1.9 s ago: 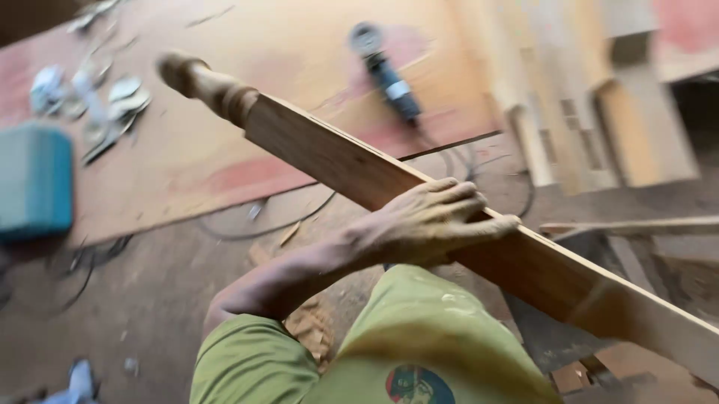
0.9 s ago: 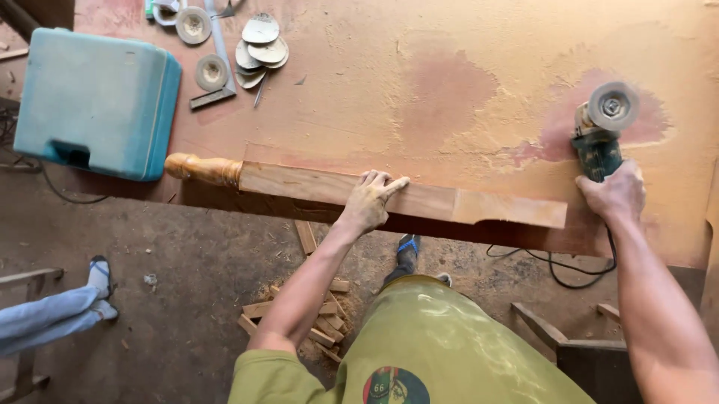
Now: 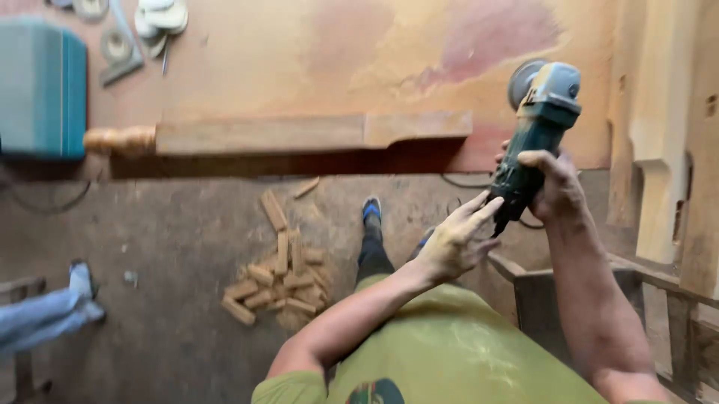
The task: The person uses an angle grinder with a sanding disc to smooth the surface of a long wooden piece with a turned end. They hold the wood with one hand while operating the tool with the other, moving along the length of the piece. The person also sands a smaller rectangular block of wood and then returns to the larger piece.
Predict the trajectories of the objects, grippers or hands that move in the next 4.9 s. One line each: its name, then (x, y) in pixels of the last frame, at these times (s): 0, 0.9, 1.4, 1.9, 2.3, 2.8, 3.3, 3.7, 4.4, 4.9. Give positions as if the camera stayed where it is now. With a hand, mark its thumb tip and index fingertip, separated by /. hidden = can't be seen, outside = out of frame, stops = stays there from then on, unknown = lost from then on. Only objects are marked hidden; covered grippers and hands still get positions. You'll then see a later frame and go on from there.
long wooden leg with turned end: (281, 137) (281, 137) (281, 137) (284, 144) (285, 155) (284, 156) (286, 149) (293, 153) stops
green angle grinder with sanding disc: (536, 137) (529, 185) (547, 177) (484, 166) (414, 163) (402, 162) (437, 159) (462, 157) (446, 163) (401, 165)
left hand: (498, 242)/(498, 198) (487, 262)/(504, 246) (501, 258)/(517, 243) (365, 169)/(338, 109) (327, 120)/(311, 130) (325, 114)/(311, 127) stops
right hand: (518, 155)/(518, 142) (528, 187)/(512, 184) (532, 180)/(535, 176) (450, 170)/(469, 161) (391, 163)/(413, 161) (386, 162)/(406, 163) (422, 153)/(439, 158) (444, 150)/(462, 155) (430, 154)/(447, 162) (387, 165)/(405, 169)

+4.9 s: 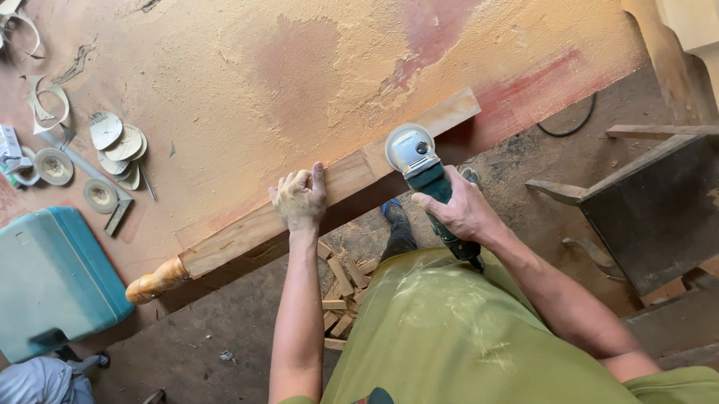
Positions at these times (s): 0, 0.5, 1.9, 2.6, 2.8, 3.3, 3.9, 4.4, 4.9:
long wooden leg with turned end: (309, 195) (309, 194) (287, 215) (301, 210) (298, 207) (287, 213) (287, 214) (291, 211) (293, 209)
green angle grinder with sanding disc: (429, 185) (447, 182) (440, 168) (493, 145) (505, 144) (425, 182) (442, 180) (443, 177) (477, 161)
right hand: (416, 196)/(433, 183) (431, 189)/(449, 177) (421, 176)/(440, 167) (476, 152)/(487, 140) (483, 152)/(495, 138) (411, 193)/(427, 180) (422, 191)/(441, 179) (426, 191)/(444, 178) (458, 168)/(476, 158)

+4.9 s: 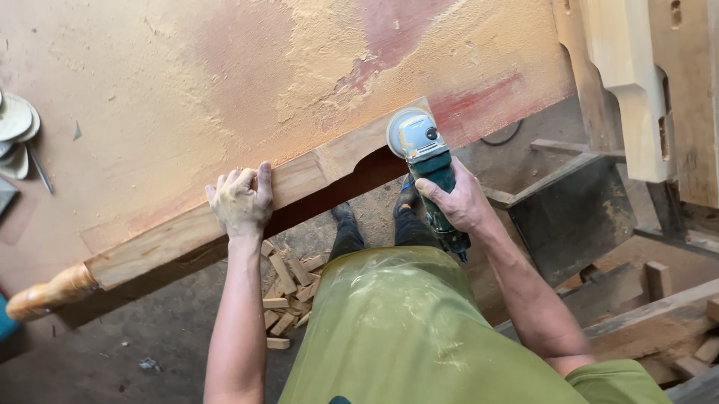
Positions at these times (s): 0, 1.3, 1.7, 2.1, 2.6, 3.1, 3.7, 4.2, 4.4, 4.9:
long wooden leg with turned end: (234, 209) (257, 193) stops
green angle grinder with sanding disc: (431, 172) (402, 176) (385, 175) (421, 163) (421, 167) (366, 181) (367, 178) (377, 173) (385, 170) (367, 187)
right hand: (413, 178)/(430, 169) (388, 184)/(404, 174) (370, 185)/(387, 172) (407, 169)/(422, 160) (402, 173)/(418, 165) (350, 189)/(367, 180) (351, 188)/(368, 174) (362, 184)/(378, 170) (371, 180)/(387, 169) (352, 197)/(369, 187)

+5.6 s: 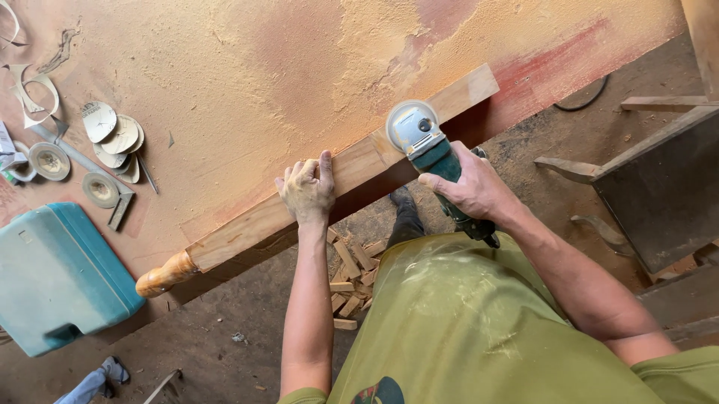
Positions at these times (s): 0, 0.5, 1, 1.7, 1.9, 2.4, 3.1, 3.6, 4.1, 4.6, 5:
green angle grinder with sanding disc: (437, 163) (451, 159) (431, 173) (436, 173) (442, 170) (458, 162) (434, 181) (437, 180) (452, 171) (465, 165) (439, 184)
right hand: (421, 176)/(438, 161) (436, 173)/(453, 157) (417, 185)/(433, 173) (419, 186)/(436, 170) (425, 183)/(442, 167) (443, 173)/(461, 159) (419, 193)/(434, 181) (419, 194)/(435, 178) (438, 185)/(454, 169) (447, 179)/(462, 167) (422, 198)/(435, 181)

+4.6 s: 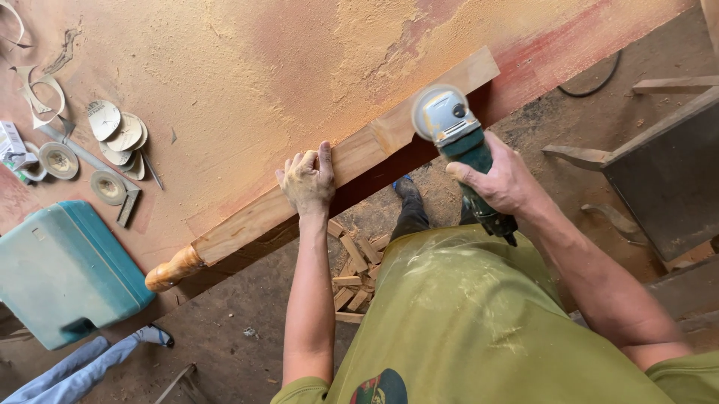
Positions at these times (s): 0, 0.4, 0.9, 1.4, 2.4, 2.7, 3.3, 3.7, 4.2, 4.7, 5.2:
green angle grinder with sanding disc: (464, 151) (438, 172) (438, 174) (446, 168) (438, 174) (442, 169) (457, 159) (449, 160) (460, 161) (448, 166) (481, 146)
right hand: (446, 166)/(462, 154) (421, 186)/(435, 169) (418, 188)/(434, 172) (431, 182)/(447, 163) (417, 187)/(433, 172) (424, 184)/(439, 165) (441, 173)/(459, 154) (436, 175)/(452, 158) (442, 175)/(459, 156) (433, 182)/(449, 162) (463, 159)/(480, 142)

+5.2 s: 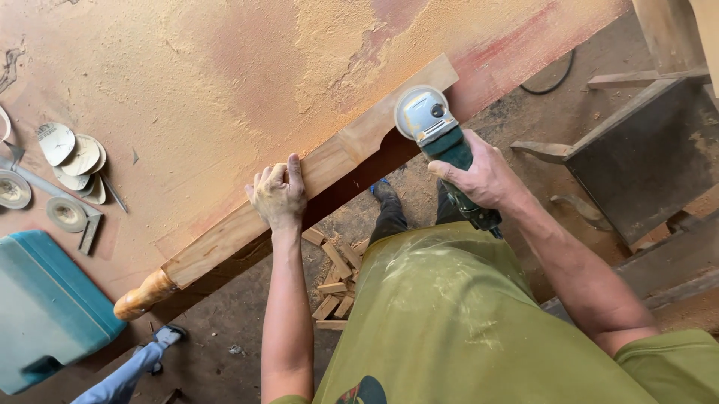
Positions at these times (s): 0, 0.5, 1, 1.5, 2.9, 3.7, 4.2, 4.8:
long wooden leg with turned end: (290, 189) (282, 191) (270, 204) (267, 209) (265, 208) (278, 197) stops
green angle grinder with sanding disc: (446, 150) (468, 132) (407, 160) (432, 146) (409, 156) (462, 121) (428, 139) (384, 156)
right hand: (429, 164)/(445, 146) (444, 147)/(464, 135) (395, 176)/(412, 158) (414, 159)/(431, 145) (396, 171)/(412, 152) (440, 130)/(458, 116) (403, 156)/(419, 142) (369, 169)/(387, 158)

